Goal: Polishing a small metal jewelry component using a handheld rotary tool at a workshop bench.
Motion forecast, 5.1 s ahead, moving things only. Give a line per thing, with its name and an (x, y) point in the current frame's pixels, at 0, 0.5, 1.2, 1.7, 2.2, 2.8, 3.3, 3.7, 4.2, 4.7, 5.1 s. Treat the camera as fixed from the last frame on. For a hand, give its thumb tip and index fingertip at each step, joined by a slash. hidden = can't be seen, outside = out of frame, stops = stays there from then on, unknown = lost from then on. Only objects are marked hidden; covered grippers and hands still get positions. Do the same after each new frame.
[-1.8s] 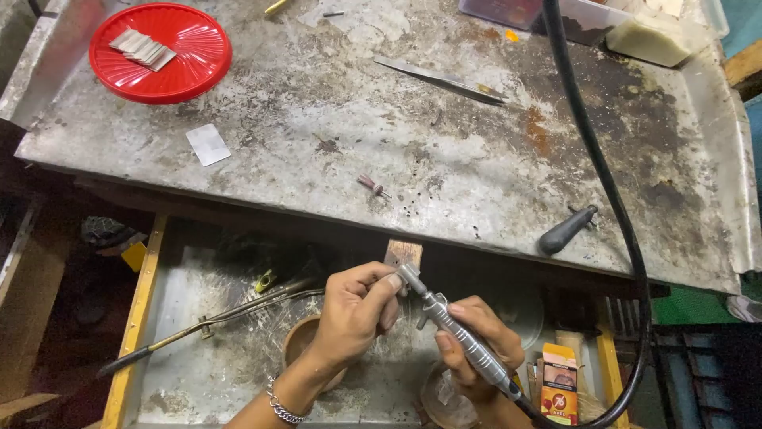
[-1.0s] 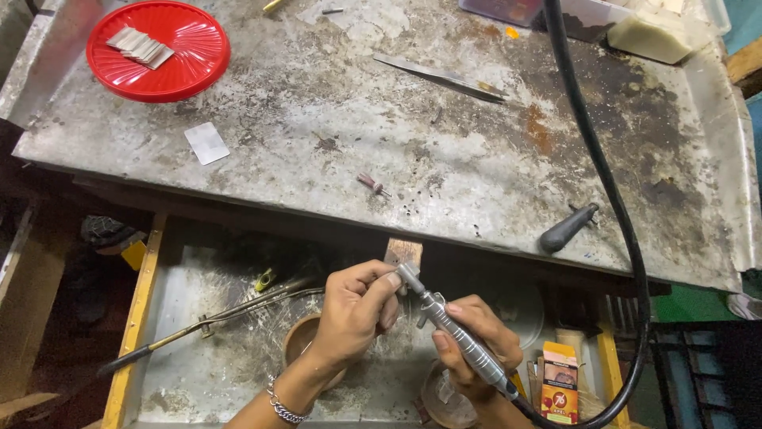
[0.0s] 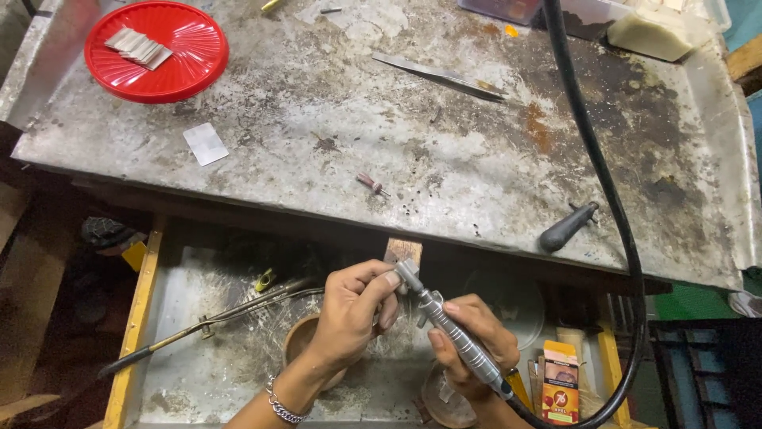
silver rotary tool handpiece: (457, 335) (460, 331) (475, 334) (479, 339) (473, 338) (470, 341) (469, 339) stops
right hand: (434, 328)/(446, 308) (436, 326)/(450, 304) (451, 329)/(466, 304) (457, 335)/(469, 314) (452, 338)/(464, 314) (451, 338)/(462, 316) (449, 340)/(461, 316) stops

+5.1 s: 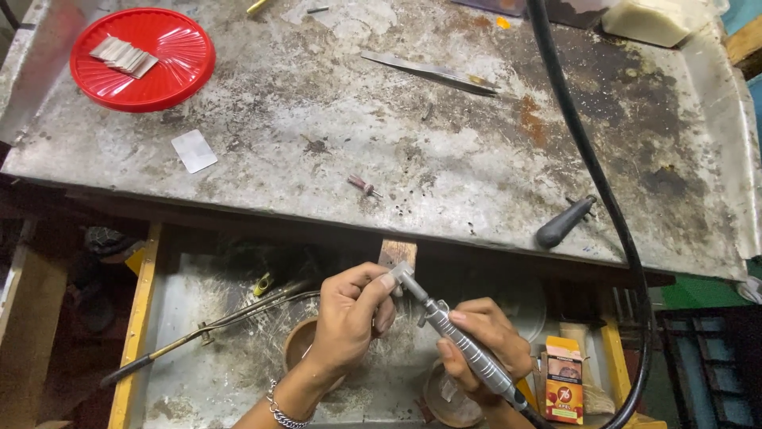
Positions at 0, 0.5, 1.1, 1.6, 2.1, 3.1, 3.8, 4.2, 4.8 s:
silver rotary tool handpiece: (461, 341) (460, 342) (455, 336) (455, 344) (456, 345) (457, 344) (457, 345) (457, 345) (477, 337)
right hand: (441, 339)/(453, 315) (438, 340)/(450, 316) (434, 330)/(444, 310) (433, 341)/(446, 317) (432, 343)/(447, 320) (434, 345)/(449, 320) (435, 347)/(449, 321) (435, 345)/(447, 320) (456, 332)/(472, 309)

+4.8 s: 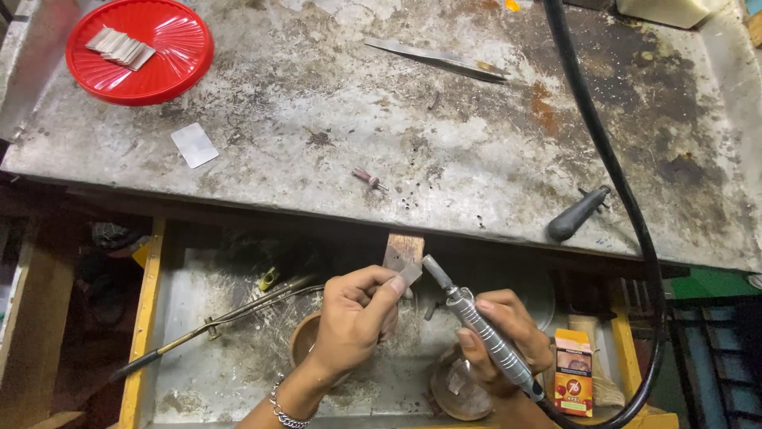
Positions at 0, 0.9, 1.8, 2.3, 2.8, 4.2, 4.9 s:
right hand: (464, 328)/(481, 305) (453, 341)/(466, 314) (455, 337)/(467, 316) (455, 338)/(469, 311) (453, 333)/(466, 307) (449, 343)/(465, 303) (460, 342)/(477, 310)

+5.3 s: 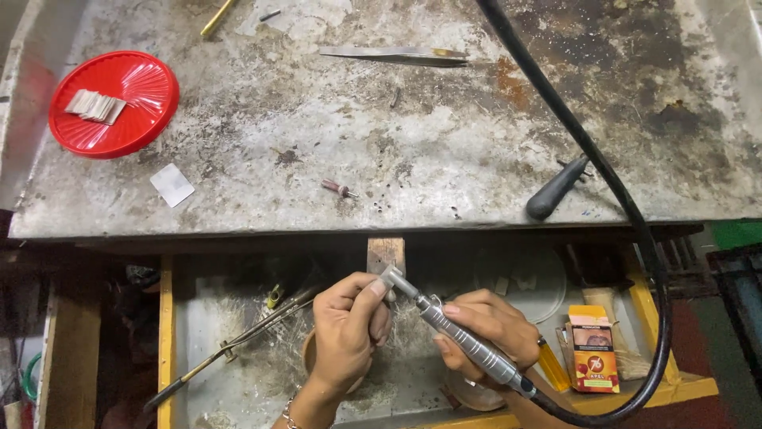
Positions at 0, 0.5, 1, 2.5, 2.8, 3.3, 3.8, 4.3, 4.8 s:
right hand: (438, 347)/(446, 309) (440, 351)/(451, 315) (438, 350)/(450, 316) (426, 337)/(438, 305) (433, 337)/(443, 304) (436, 341)/(443, 308) (426, 332)/(435, 310) (437, 334)/(447, 306) (440, 343)/(452, 313)

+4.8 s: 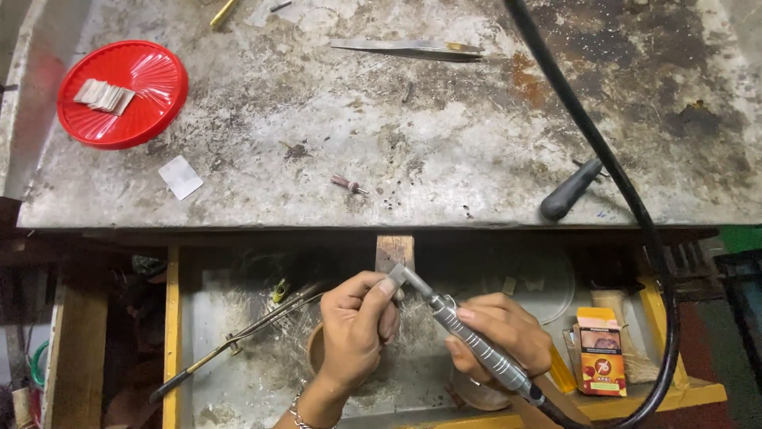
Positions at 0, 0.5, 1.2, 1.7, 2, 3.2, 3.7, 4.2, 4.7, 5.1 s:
silver rotary tool handpiece: (472, 340) (459, 336) (462, 332) (458, 335) (461, 333) (485, 329) (469, 329) (473, 328) (464, 330) (457, 329)
left hand: (388, 281)/(401, 302) (390, 282)/(409, 287) (391, 281)/(403, 300) (390, 285)/(407, 288) (391, 283)/(404, 297) (384, 282)/(393, 304) (382, 281)/(389, 305) (384, 282)/(388, 307) (387, 282)/(392, 302) (387, 282)/(393, 302)
right hand: (448, 344)/(461, 313) (433, 333)/(446, 310) (436, 327)/(449, 303) (436, 330)/(448, 309) (436, 333)/(449, 307) (456, 332)/(472, 301) (446, 325)/(457, 302) (449, 328)/(463, 302) (441, 328)/(451, 302) (437, 326)/(445, 302)

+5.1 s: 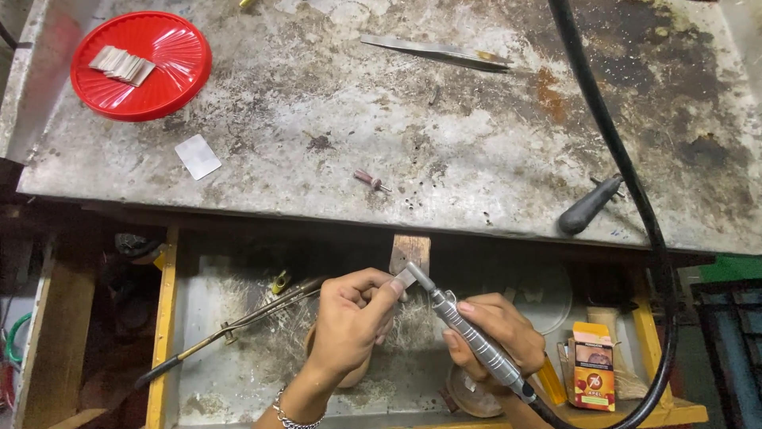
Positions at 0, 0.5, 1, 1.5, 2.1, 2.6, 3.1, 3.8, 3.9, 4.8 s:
silver rotary tool handpiece: (470, 334) (477, 335) (466, 335) (473, 337) (475, 334) (472, 336) (470, 335) (471, 336) (469, 336) (486, 335)

